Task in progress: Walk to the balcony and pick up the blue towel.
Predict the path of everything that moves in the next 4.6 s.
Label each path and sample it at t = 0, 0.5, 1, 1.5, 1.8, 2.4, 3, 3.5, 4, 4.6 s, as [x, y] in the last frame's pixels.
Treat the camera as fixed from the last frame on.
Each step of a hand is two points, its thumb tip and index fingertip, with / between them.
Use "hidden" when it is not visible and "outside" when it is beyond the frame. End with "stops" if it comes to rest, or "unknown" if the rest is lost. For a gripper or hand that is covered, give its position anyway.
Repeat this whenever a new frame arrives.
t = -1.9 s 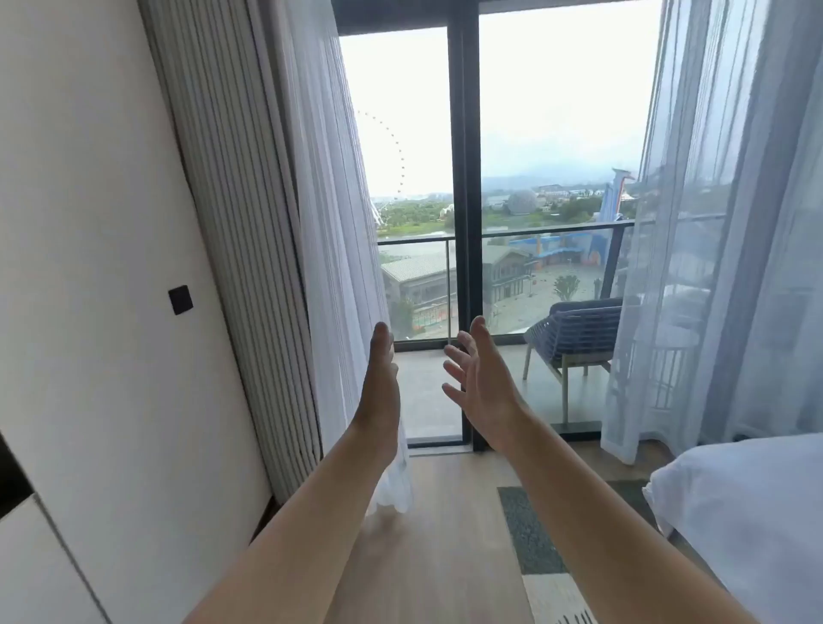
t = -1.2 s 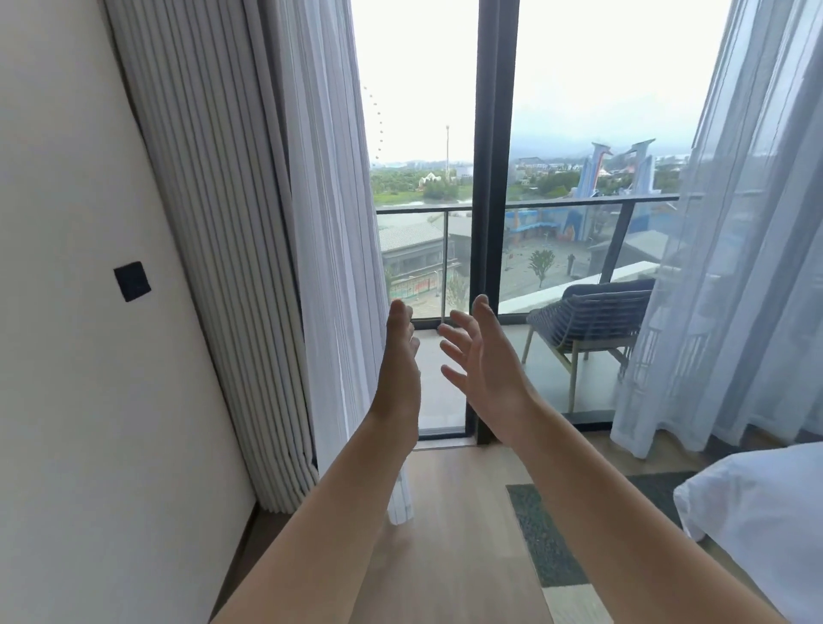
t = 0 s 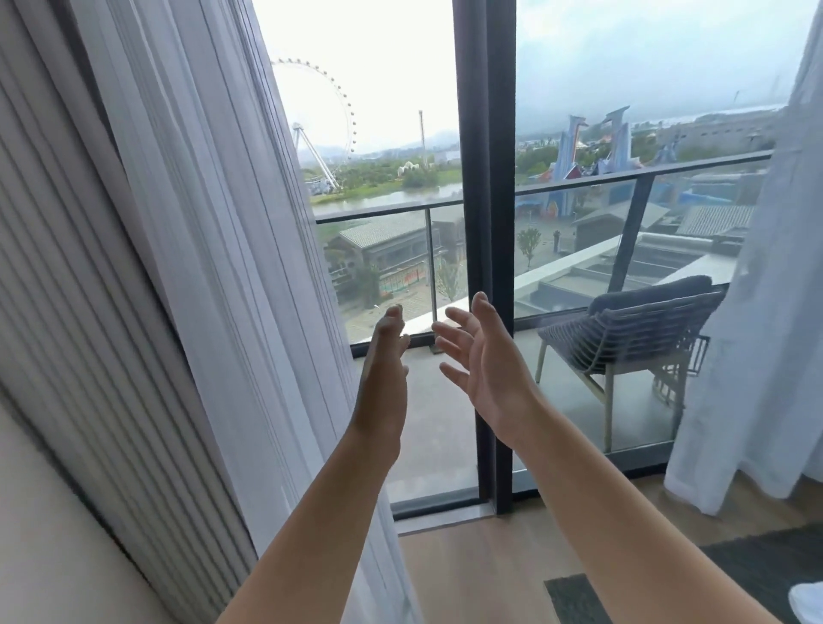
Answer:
left hand: [401, 305]/[401, 293] [376, 247]/[388, 250] [378, 230]/[383, 235] [342, 230]/[347, 236] [339, 229]/[347, 232] [344, 219]/[348, 226] [340, 219]/[346, 224] [327, 198]/[334, 202] [324, 193]/[328, 196] [342, 183]/[346, 187]
right hand: [473, 294]/[440, 304] [441, 247]/[428, 259] [436, 228]/[422, 240] [396, 227]/[395, 237] [385, 223]/[383, 235] [368, 221]/[363, 230] [367, 218]/[361, 225] [348, 202]/[344, 206] [338, 198]/[332, 202] [359, 186]/[354, 190]

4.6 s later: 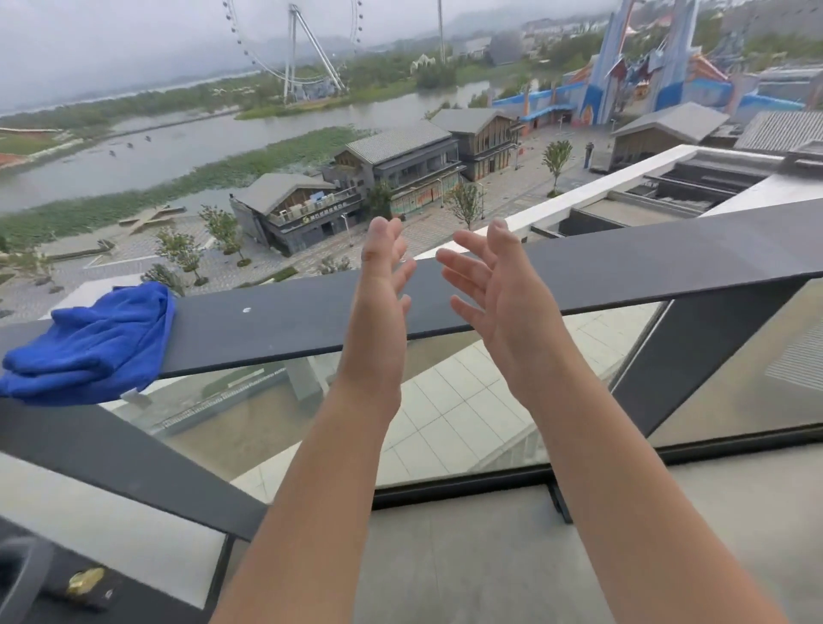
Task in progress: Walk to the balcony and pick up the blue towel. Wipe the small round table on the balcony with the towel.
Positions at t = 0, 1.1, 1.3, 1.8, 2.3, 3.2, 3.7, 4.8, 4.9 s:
blue towel: [93, 347] [93, 347] [93, 347] [93, 347] [116, 331] [229, 197] [435, 169] [763, 202] outside
left hand: [380, 220]/[399, 213] [204, 164]/[218, 166] [125, 198]/[147, 199] [45, 268]/[80, 283] [81, 320]/[37, 331] [217, 182]/[212, 179] [424, 153]/[426, 151] [765, 158]/[769, 155] outside
right hand: [491, 222]/[448, 233] [270, 160]/[247, 176] [186, 186]/[164, 214] [122, 246]/[123, 256] [107, 289]/[114, 297] [249, 189]/[254, 180] [450, 163]/[442, 173] [798, 186]/[780, 194] outside

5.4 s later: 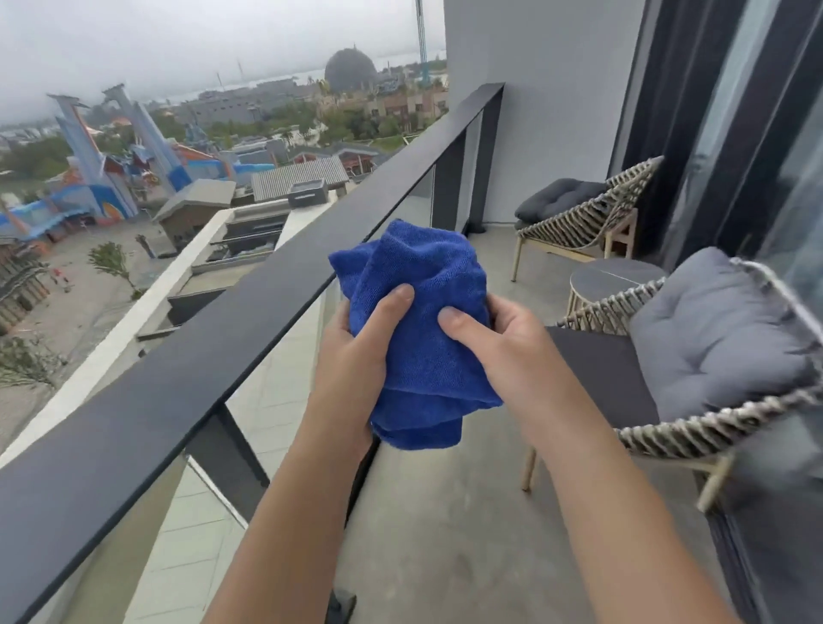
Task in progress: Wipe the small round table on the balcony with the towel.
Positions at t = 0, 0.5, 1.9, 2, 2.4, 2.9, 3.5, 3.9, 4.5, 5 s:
blue towel: [419, 332] [533, 272] [523, 182] [521, 172] [521, 173] [534, 153] [571, 142] [588, 131] [607, 128] [628, 122]
left hand: [411, 289]/[407, 287] [514, 229]/[519, 231] [516, 153]/[514, 155] [512, 146]/[512, 149] [517, 142]/[515, 145] [527, 130]/[528, 136] [566, 117]/[571, 127] [583, 107]/[590, 115] [604, 107]/[606, 113] [623, 100]/[622, 111]
right hand: [439, 309]/[435, 305] [547, 243]/[550, 239] [535, 159]/[532, 162] [529, 153]/[530, 154] [532, 149]/[528, 161] [540, 138]/[541, 137] [576, 129]/[577, 125] [590, 113]/[590, 116] [612, 110]/[609, 113] [633, 104]/[630, 107]

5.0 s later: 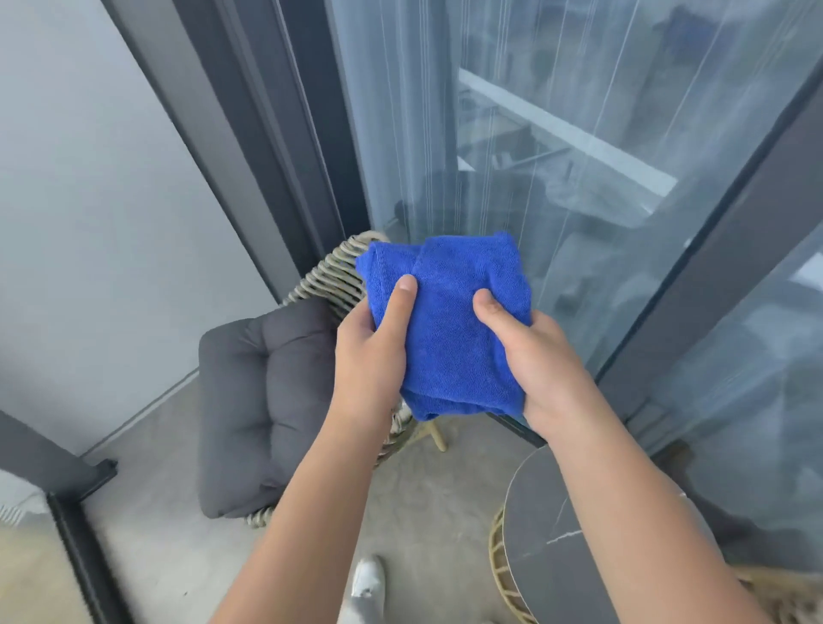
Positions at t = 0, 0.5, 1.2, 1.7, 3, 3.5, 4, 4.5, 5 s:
blue towel: [450, 325] [490, 329] [618, 526] [622, 523] [573, 527] [562, 484] [565, 460] [575, 462] [581, 467]
left hand: [408, 283]/[419, 309] [467, 284]/[475, 294] [588, 466]/[591, 474] [612, 464]/[613, 459] [563, 504]/[578, 505] [546, 464]/[558, 464] [545, 446]/[552, 437] [545, 448]/[554, 443] [551, 455]/[557, 444]
right hand: [471, 294]/[460, 300] [523, 304]/[514, 309] [675, 533]/[646, 503] [638, 527]/[644, 514] [565, 537]/[587, 517] [553, 491]/[576, 472] [558, 465]/[574, 453] [569, 465]/[587, 455] [576, 472]/[595, 463]

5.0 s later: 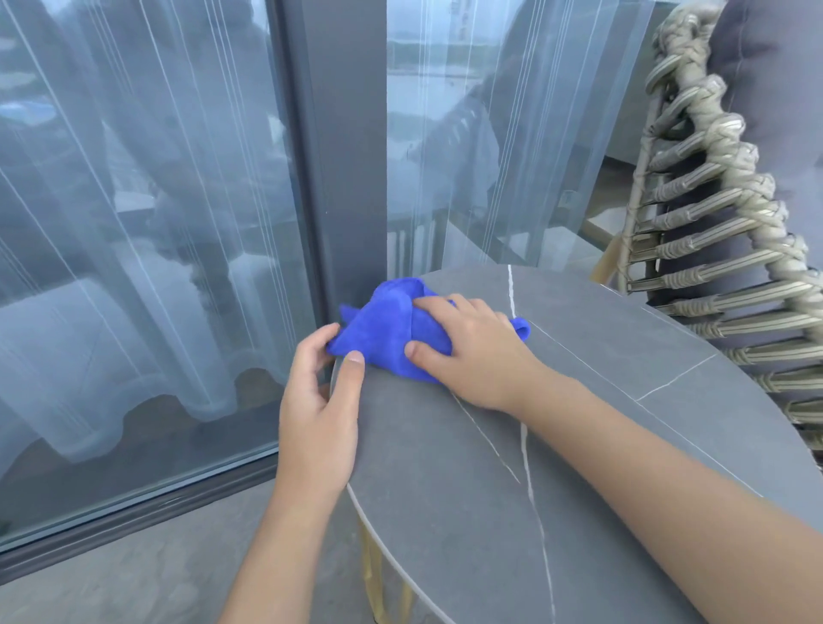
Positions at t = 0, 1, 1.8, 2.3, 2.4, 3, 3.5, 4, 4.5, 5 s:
blue towel: [405, 329] [533, 257] [579, 298] [569, 380] [585, 341] [659, 373] [644, 525] [369, 519] [401, 303] [533, 287]
left hand: [353, 352]/[343, 325] [362, 371]/[376, 353] [364, 366]/[371, 348] [361, 369]/[367, 351] [357, 370]/[366, 352] [356, 366]/[364, 350] [368, 367]/[375, 349] [335, 349]/[364, 343] [358, 361]/[346, 326] [368, 361]/[368, 336]
right hand: [410, 340]/[412, 305] [528, 271]/[549, 255] [582, 315]/[592, 284] [598, 412]/[582, 355] [608, 367]/[596, 323] [688, 405]/[672, 357] [694, 586]/[655, 480] [407, 564]/[367, 459] [409, 321]/[409, 280] [538, 303]/[546, 270]

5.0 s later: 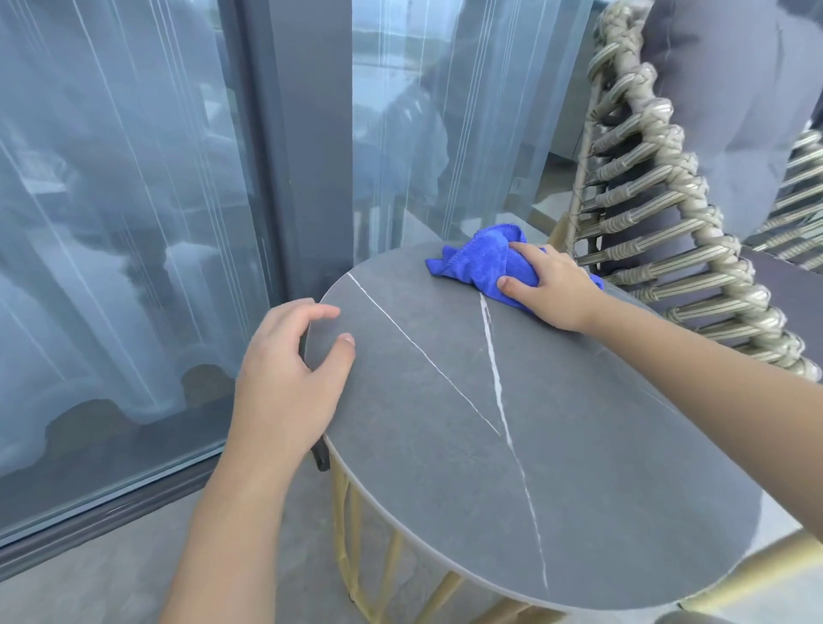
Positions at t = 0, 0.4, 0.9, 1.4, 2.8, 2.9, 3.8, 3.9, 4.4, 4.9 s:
blue towel: [495, 262] [535, 310] [584, 332] [586, 334] [748, 496] [767, 481] [739, 517] [721, 525] [636, 562] [579, 601]
left hand: [344, 334]/[343, 309] [547, 357]/[496, 332] [673, 458]/[614, 393] [672, 475]/[609, 396] [770, 564]/[664, 449] [781, 552]/[671, 451] [775, 518]/[727, 443] [786, 522]/[728, 442] [785, 519]/[725, 441] [793, 524]/[729, 445]
right hand: [501, 277]/[506, 247] [552, 330]/[545, 290] [605, 357]/[600, 312] [604, 357]/[603, 324] [758, 493]/[756, 479] [786, 472]/[766, 467] [757, 488]/[729, 490] [738, 495]/[712, 496] [643, 529]/[630, 552] [593, 575]/[574, 579]

